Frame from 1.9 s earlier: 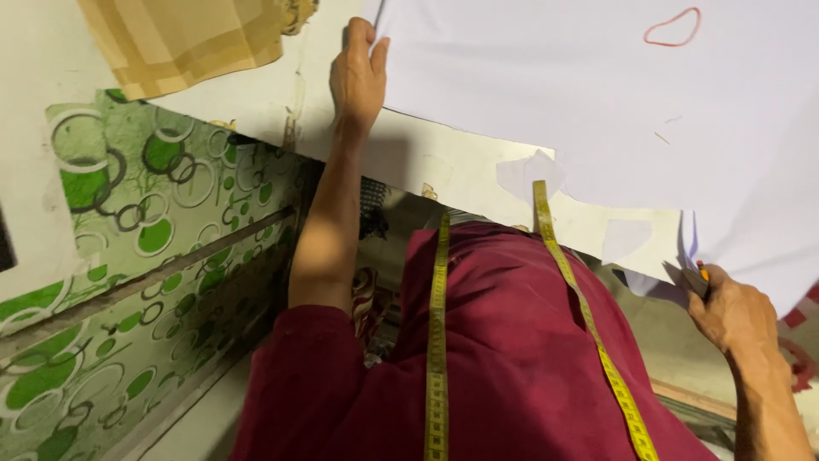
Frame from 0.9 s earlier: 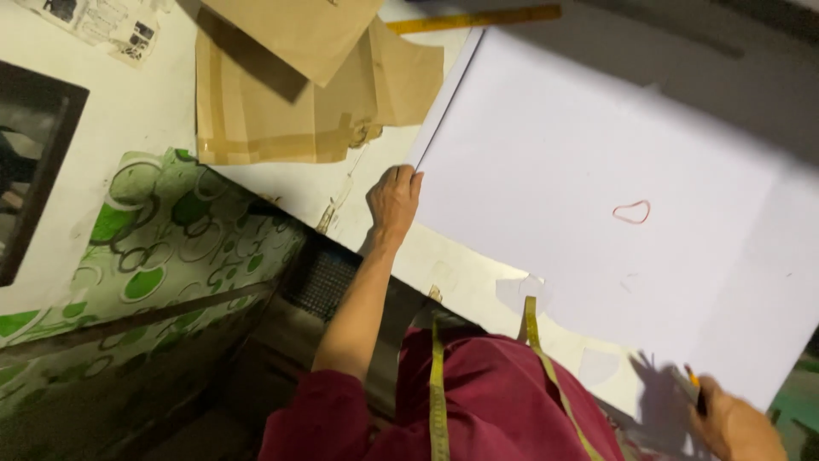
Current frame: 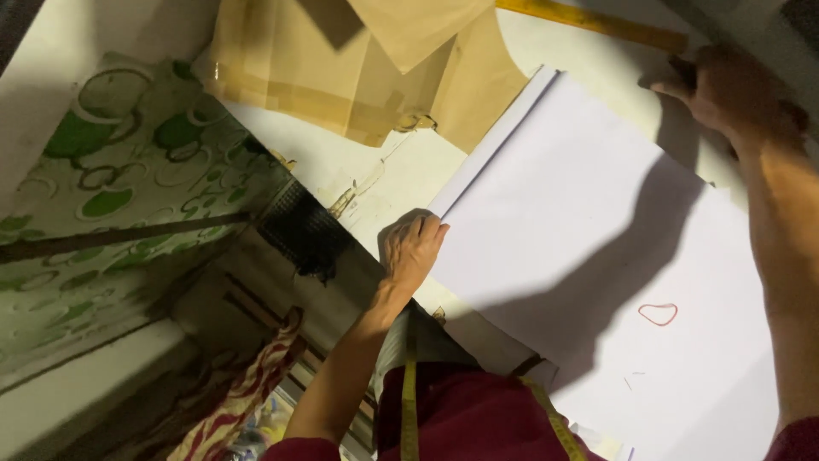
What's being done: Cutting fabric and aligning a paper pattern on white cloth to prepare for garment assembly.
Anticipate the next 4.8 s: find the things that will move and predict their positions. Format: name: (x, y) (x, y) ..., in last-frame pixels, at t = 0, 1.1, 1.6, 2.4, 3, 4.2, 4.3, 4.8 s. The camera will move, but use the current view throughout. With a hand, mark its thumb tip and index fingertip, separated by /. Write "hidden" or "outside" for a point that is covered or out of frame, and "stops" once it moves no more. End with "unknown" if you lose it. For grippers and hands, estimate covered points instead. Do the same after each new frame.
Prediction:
white fabric: (614, 275) (575, 252) (553, 283) (571, 277) (564, 281) (645, 338) (651, 331) (631, 331)
red-handled scissors: (685, 74) hidden hidden hidden hidden (692, 101) stops
left hand: (447, 224)/(432, 231) (442, 243)/(428, 240) (422, 240)/(423, 235) (440, 259)/(437, 241) (409, 250)/(403, 236) (479, 229)/(486, 208) (543, 210)/(557, 186) (547, 191)/(558, 155)
right hand: (651, 83)/(681, 63) (465, 202)/(486, 153) (459, 207)/(492, 156) (465, 202)/(497, 157) (467, 201)/(497, 157) (542, 205)/(582, 173) (544, 203)/(583, 171) (731, 252)/(774, 237)

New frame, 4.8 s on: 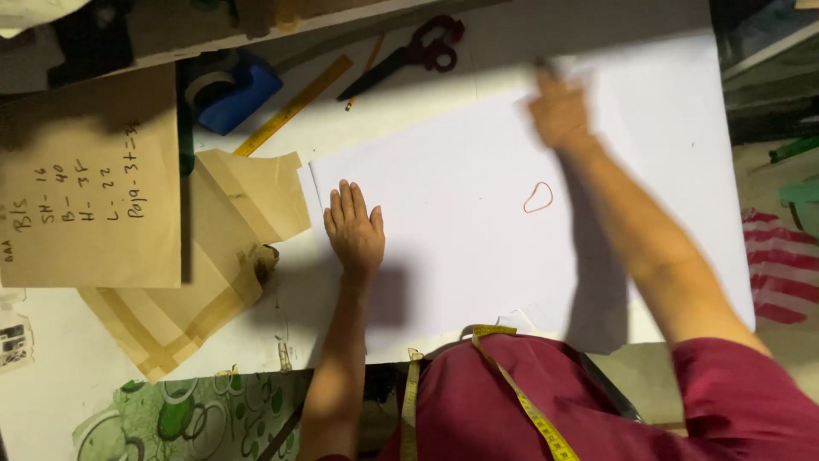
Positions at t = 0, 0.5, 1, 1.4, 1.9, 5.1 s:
left hand: (377, 207)/(353, 185) (344, 177)/(323, 158) (341, 178)/(332, 177) (340, 179)/(333, 179) (322, 175)/(321, 163) unknown
right hand: (530, 99)/(537, 63) (612, 73)/(608, 62) (613, 69)/(627, 73) (598, 68)/(601, 59) (593, 71)/(601, 56) unknown

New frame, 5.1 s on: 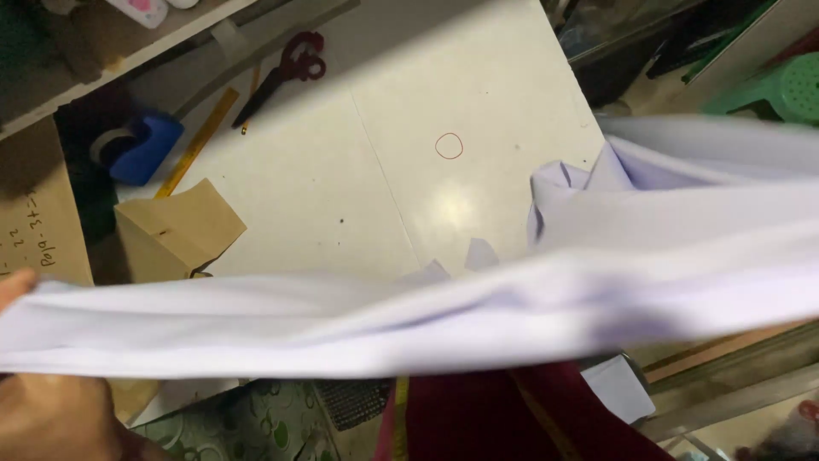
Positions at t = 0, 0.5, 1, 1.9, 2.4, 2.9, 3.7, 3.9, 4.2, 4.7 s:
white fabric: hidden (632, 115) (586, 361) (689, 256) (610, 236) outside (422, 143) (423, 146) (426, 152) (384, 53)

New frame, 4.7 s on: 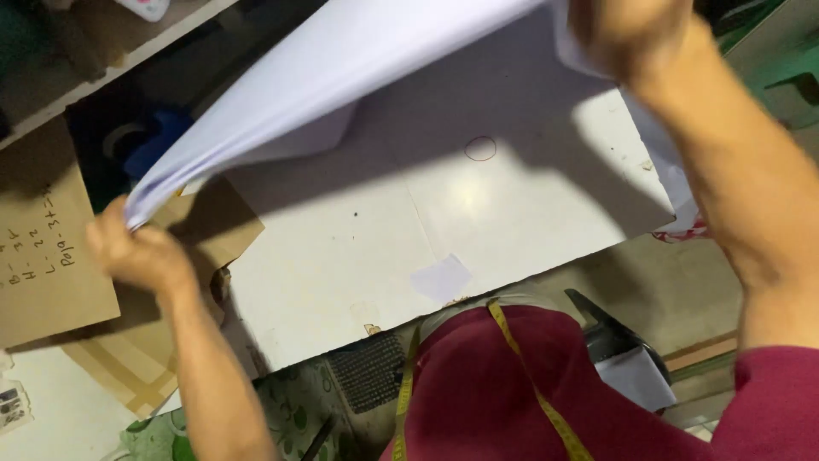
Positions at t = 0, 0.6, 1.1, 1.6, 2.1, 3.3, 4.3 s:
white fabric: (397, 51) (423, 186) (423, 193) (425, 195) (433, 190) (413, 107) (457, 136)
left hand: (130, 220)/(129, 199) (250, 329)/(255, 317) (253, 329)/(260, 319) (263, 332)/(264, 316) (507, 247)/(508, 241) (437, 156)/(438, 147) (532, 177)/(540, 175)
right hand: (579, 54)/(581, 77) (521, 261)/(524, 258) (529, 259)/(533, 260) (532, 251)/(535, 253) (527, 247)/(528, 242) outside outside

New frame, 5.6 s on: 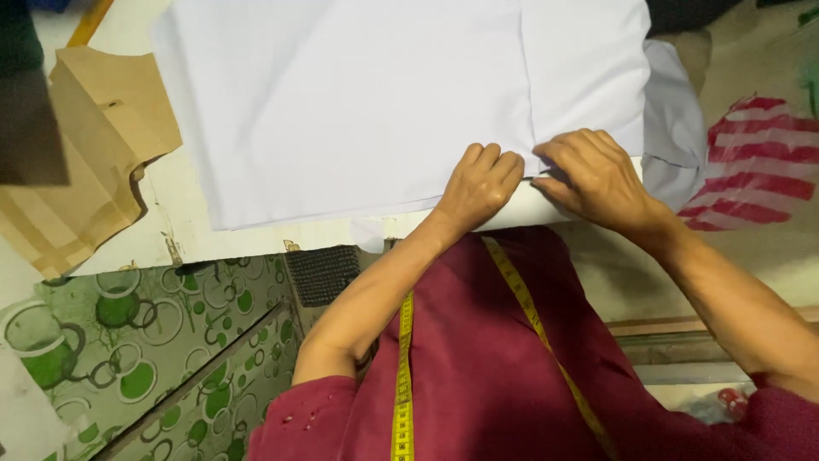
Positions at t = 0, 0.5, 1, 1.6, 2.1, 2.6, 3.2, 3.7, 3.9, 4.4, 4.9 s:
white fabric: (416, 96) (410, 112) (416, 126) (418, 115) outside (391, 51) (398, 110) (387, 88) (388, 74) (397, 55) (383, 49)
left hand: (516, 160)/(515, 171) (504, 164)/(505, 165) (276, 205)/(290, 172) (233, 211)/(240, 185) (113, 56)/(104, 34) (185, 166)/(192, 160) (208, 191)/(214, 197) (350, 160)/(343, 143) (492, 151)/(479, 97) (493, 152)/(478, 98) (496, 153)/(494, 104)
right hand: (532, 181)/(538, 152) (540, 166)/(538, 164) (554, 166)/(538, 176) (555, 171)/(549, 179) outside (496, 154)/(506, 151) (512, 181)/(520, 183) (510, 186)/(509, 181) (520, 183)/(516, 176) (663, 150)/(669, 148) outside

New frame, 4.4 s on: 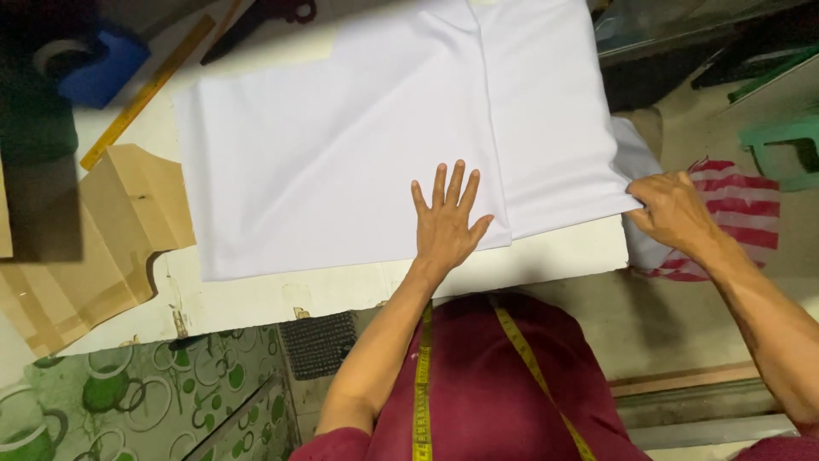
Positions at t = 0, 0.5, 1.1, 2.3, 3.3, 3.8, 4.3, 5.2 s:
white fabric: (409, 141) (403, 140) (387, 125) (385, 108) (383, 116) stops
left hand: (491, 215)/(475, 171) (494, 216)/(489, 175) (489, 195)/(478, 155) (460, 180)/(445, 141) (462, 182)/(449, 138) (461, 182)/(447, 141) (463, 184)/(448, 142) (477, 207)/(463, 164)
right hand: (638, 209)/(643, 207) (593, 94)/(600, 91) outside outside outside outside (504, 33)/outside (548, 121)/(569, 79)

